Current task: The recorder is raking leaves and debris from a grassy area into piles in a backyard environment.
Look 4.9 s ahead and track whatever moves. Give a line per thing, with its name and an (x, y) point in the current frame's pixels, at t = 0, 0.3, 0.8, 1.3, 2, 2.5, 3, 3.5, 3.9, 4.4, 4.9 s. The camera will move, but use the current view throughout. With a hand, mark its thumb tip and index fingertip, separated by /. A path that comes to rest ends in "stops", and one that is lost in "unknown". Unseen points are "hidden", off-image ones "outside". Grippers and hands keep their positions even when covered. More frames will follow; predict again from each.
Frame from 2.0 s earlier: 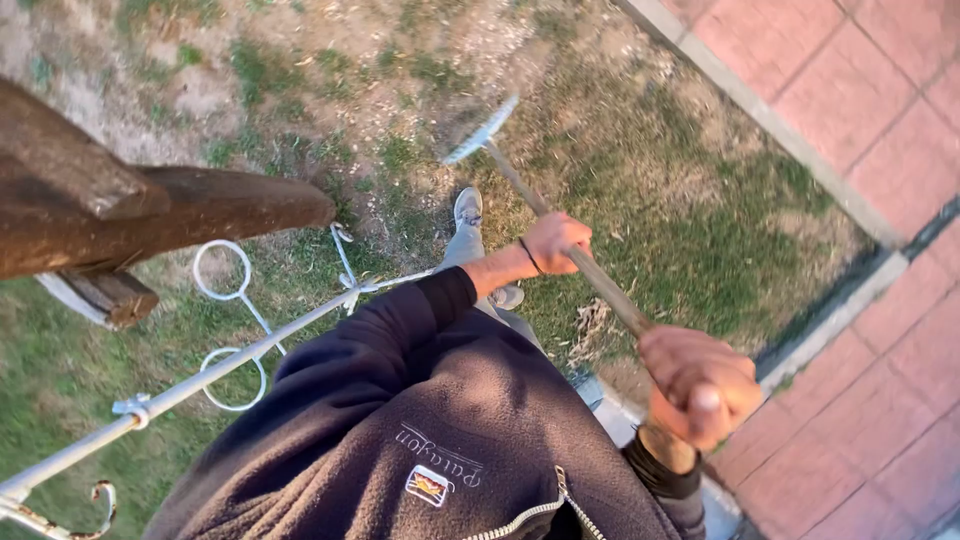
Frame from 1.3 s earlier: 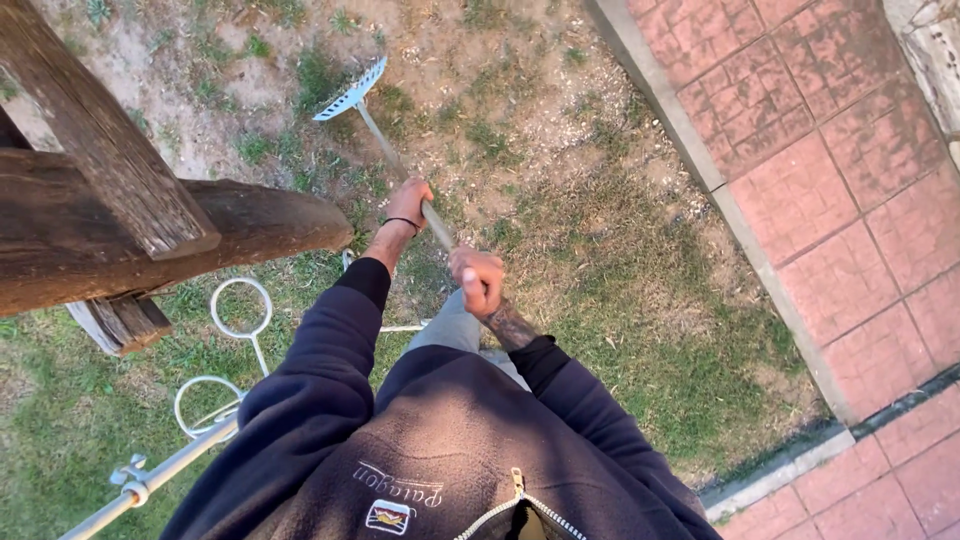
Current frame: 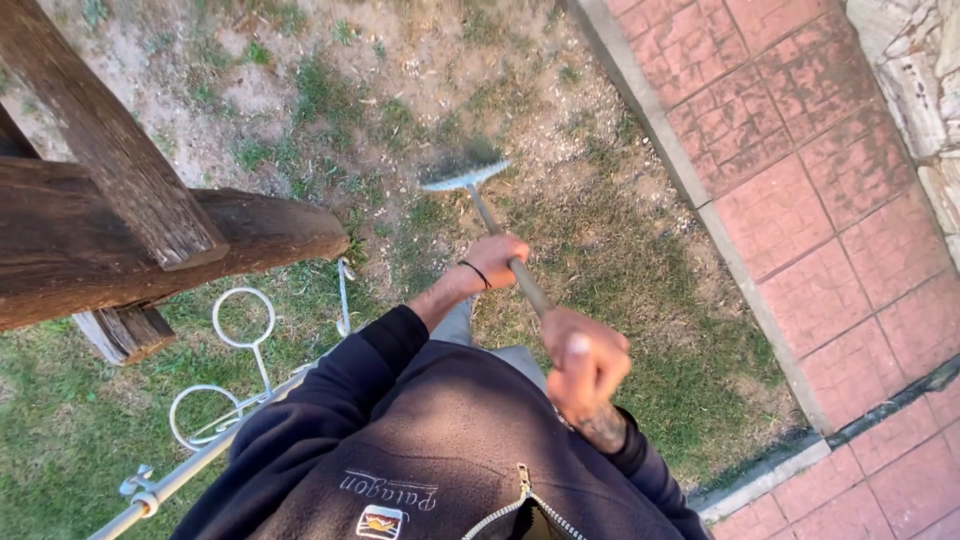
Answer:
wooden-handled rake with pale head: (497, 233) (480, 192) (527, 243) (532, 290) (503, 325) (491, 327) (477, 346) (443, 330) (530, 426) (530, 403) (517, 427)
left hand: (517, 265)/(515, 266) (508, 231)/(502, 234) (535, 272)/(535, 273) (527, 301)/(530, 301) (510, 337)/(511, 335) (511, 332)/(511, 334) (496, 346)/(494, 349) (469, 336)/(467, 335) (547, 406)/(541, 417) (522, 401)/(522, 401) (528, 415)/(520, 419)
right hand: (568, 335)/(563, 363) (535, 333)/(546, 342) (609, 394)/(587, 400) (588, 431)/(570, 439) (568, 468)/(551, 485) (558, 485)/(551, 472) (560, 492)/(541, 518) (497, 480)/(498, 487) outside outside outside

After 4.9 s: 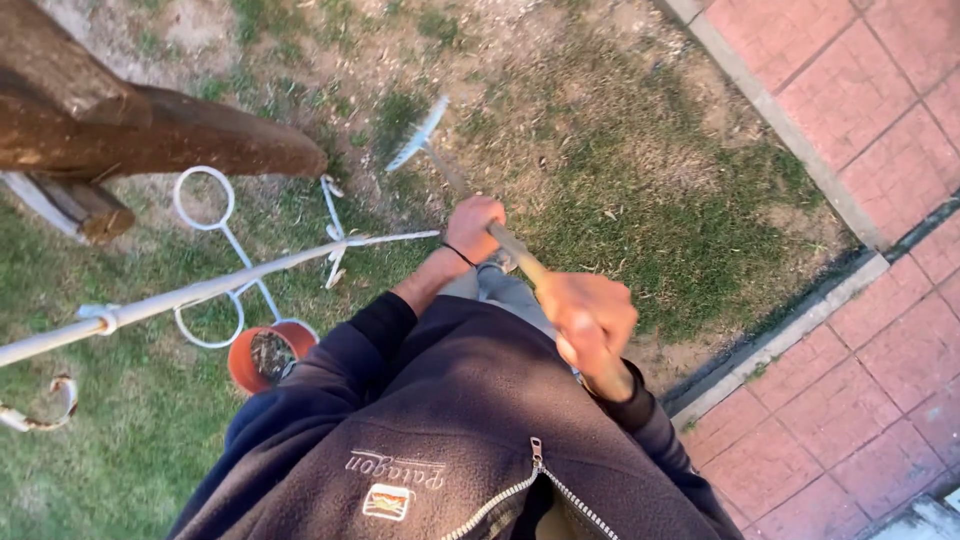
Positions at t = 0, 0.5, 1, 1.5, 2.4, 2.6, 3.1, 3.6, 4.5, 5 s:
wooden-handled rake with pale head: (463, 192) (538, 249) (491, 215) (630, 317) (559, 108) (623, 137) (538, 63) (603, 124) (642, 255) (612, 300)
left hand: (504, 224)/(494, 228) (551, 286)/(543, 288) (492, 241)/(485, 245) (606, 344)/(607, 341) (542, 182)/(551, 180) (576, 221)/(585, 215) (520, 139)/(524, 126) (566, 208)/(571, 202) (574, 303)/(574, 292) (553, 321)/(553, 309)
right hand: (555, 311)/(543, 317) (608, 388)/(607, 430) (549, 338)/(538, 361) outside (664, 203)/(634, 244) (768, 242)/(711, 287) (630, 117)/(601, 169) (712, 256)/(675, 295) (689, 484)/(641, 483) (635, 468)/(581, 465)

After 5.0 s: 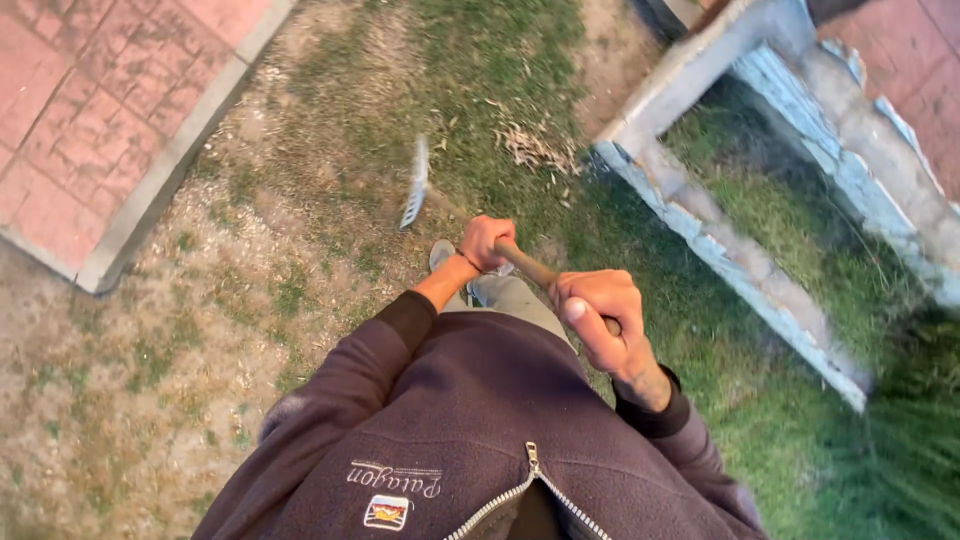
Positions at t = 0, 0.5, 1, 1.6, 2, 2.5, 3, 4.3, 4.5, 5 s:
wooden-handled rake with pale head: (462, 224) (533, 196) (547, 211) (533, 194) (604, 235) (645, 257) (630, 196) (656, 270) (634, 222) (700, 300)
small pile of dry leaves: (534, 148) (534, 148) (534, 148) (534, 148) (534, 148) (534, 148) (534, 148) (534, 148) (534, 148) (738, 239)
left hand: (515, 242)/(502, 243) (541, 237)/(537, 231) (561, 270)/(560, 254) (538, 260)/(531, 244) (598, 299)/(593, 285) (613, 307)/(611, 296) (594, 234)/(596, 225) (594, 313)/(603, 306) (584, 258)/(588, 250) (625, 337)/(630, 328)
right hand: (570, 299)/(579, 336) (659, 364)/(653, 369) (694, 337)/(671, 369) (659, 325)/(638, 357) (822, 478)/(791, 488) (786, 434)/(752, 455) (703, 342)/(678, 350) (792, 536)/(751, 536) (687, 390)/(658, 395) outside

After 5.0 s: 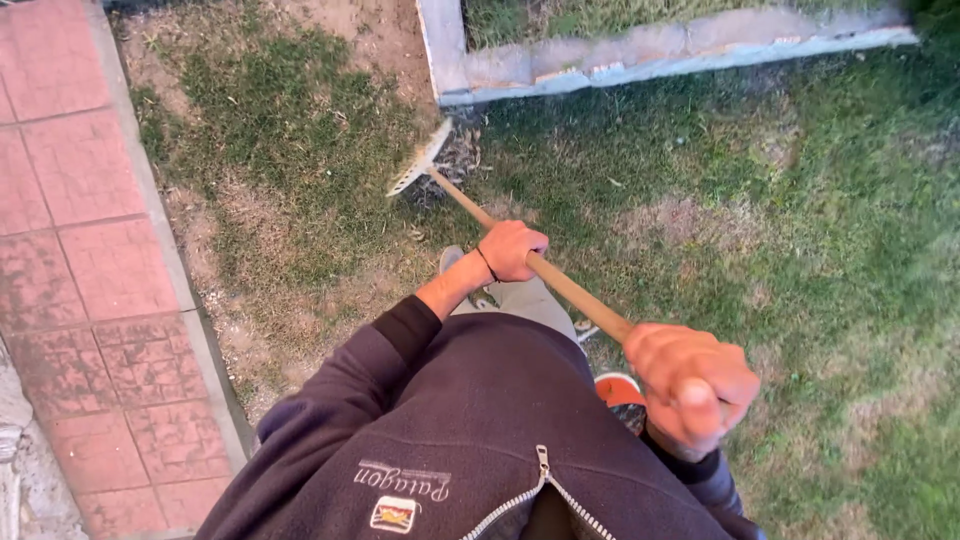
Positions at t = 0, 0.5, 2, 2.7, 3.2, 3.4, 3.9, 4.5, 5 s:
wooden-handled rake with pale head: (489, 224) (478, 201) (434, 249) (396, 301) (508, 258) (481, 262) (571, 216) (543, 175) (621, 144)
small pile of dry leaves: (459, 153) (451, 166) (451, 166) (451, 166) (447, 176) (466, 178) (492, 158) (494, 146) (494, 146)
left hand: (532, 265)/(526, 256) (518, 240)/(514, 234) (520, 246)/(503, 250) (470, 283)/(465, 295) (573, 256)/(564, 263) (530, 251)/(517, 259) (615, 236)/(599, 239) (588, 204)/(578, 200) (646, 172)/(638, 162)
right hand: (688, 394)/(675, 410) (605, 293)/(600, 331) (534, 338)/(574, 353) (470, 391)/(517, 387) (758, 412)/(787, 401) (661, 343)/(662, 344) (802, 321)/(807, 347) (754, 221)/(749, 255) outside

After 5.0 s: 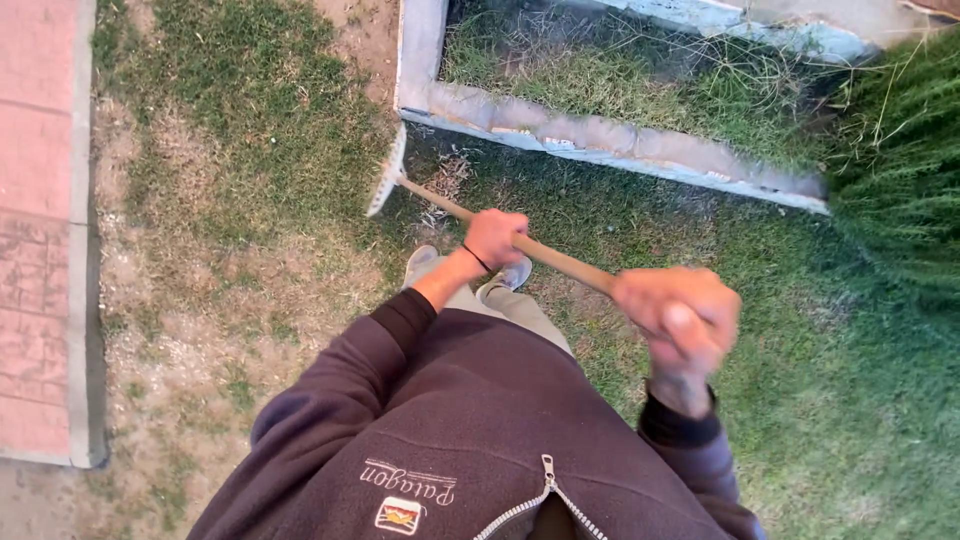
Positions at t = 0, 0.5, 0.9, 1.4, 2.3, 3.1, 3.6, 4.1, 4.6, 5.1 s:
wooden-handled rake with pale head: (468, 216) (509, 240) (450, 219) (508, 250) (490, 244) (486, 257) (555, 319) (585, 335) (494, 339) (539, 361)
small pile of dry leaves: (446, 174) (453, 178) (450, 207) (450, 207) (450, 207) (450, 207) (471, 244) (495, 229) (488, 235) (488, 235)
left hand: (522, 247)/(516, 237) (550, 273)/(546, 268) (497, 243)/(491, 237) (559, 260)/(552, 255) (534, 260)/(527, 260) (524, 278)/(521, 270) (604, 330)/(595, 325) (627, 328)/(616, 322) (530, 322)/(522, 318) (589, 337)/(582, 339)
right hand: (669, 315)/(672, 333) (684, 359)/(681, 388) (576, 314)/(579, 336) (741, 374)/(725, 386) (668, 337)/(658, 354) (645, 387)/(636, 397) (785, 498)/(780, 516) (804, 470)/(796, 481) (665, 435)/(657, 438) (781, 513)/(783, 512)

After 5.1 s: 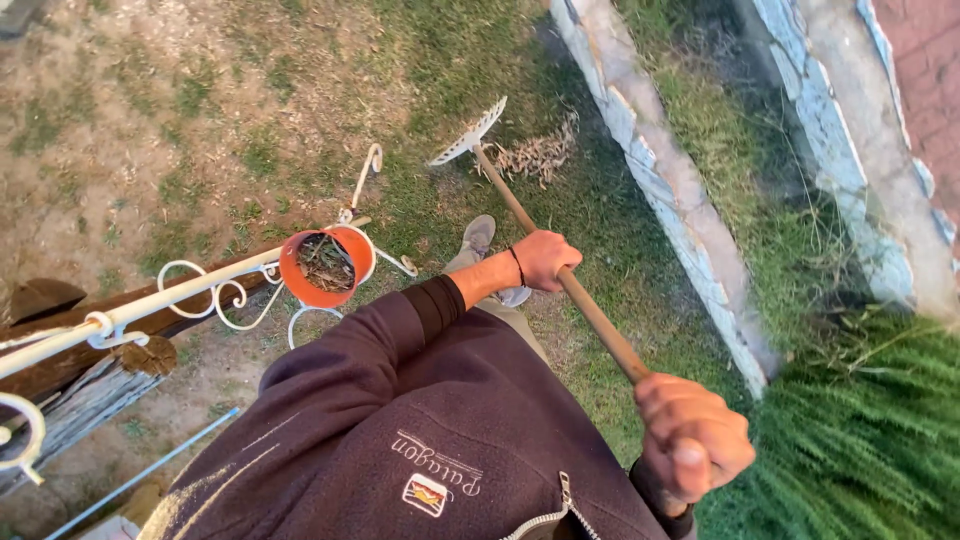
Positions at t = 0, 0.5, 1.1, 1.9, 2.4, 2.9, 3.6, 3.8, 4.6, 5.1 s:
wooden-handled rake with pale head: (530, 226) (389, 133) (499, 159) (596, 281) (583, 258) (643, 335) (648, 341) (652, 318) (670, 372) (610, 371)
small pile of dry leaves: (533, 154) (533, 154) (533, 154) (600, 178) (678, 264) (678, 264) (659, 255) (642, 288) stops
left hand: (559, 277)/(556, 269) (433, 171)/(430, 162) (546, 218)/(538, 215) (563, 325)/(563, 317) (537, 283)/(541, 275) (582, 369)/(587, 362) (586, 374)/(592, 370) (590, 354)/(594, 349) (584, 386)/(588, 386) (564, 388)/(564, 377)
right hand: (686, 446)/(670, 460) (469, 212)/(467, 236) (637, 325)/(632, 351) (703, 502)/(671, 523) (639, 447)/(606, 452) outside outside outside outside outside

